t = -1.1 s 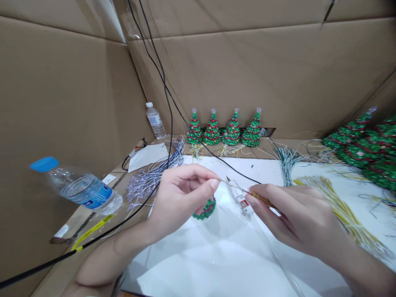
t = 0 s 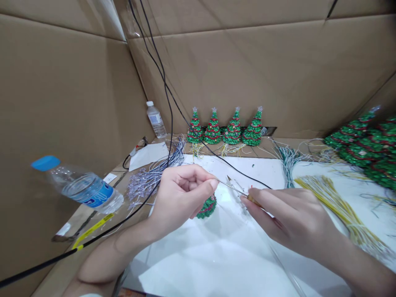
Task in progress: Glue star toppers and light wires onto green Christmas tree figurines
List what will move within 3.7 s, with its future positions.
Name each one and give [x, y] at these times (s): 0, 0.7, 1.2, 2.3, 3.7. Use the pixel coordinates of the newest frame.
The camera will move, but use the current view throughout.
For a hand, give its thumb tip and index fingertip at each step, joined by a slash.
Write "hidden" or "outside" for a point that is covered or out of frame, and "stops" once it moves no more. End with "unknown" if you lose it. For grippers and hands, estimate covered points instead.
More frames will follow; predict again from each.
wooden-handled needle tool: [252, 199] [250, 197] [254, 194] [259, 192] [256, 192]
right hand: [248, 201]/[259, 213] [248, 201]/[252, 208] [253, 199]/[255, 203] [254, 194]/[259, 198] [256, 193]/[257, 192]

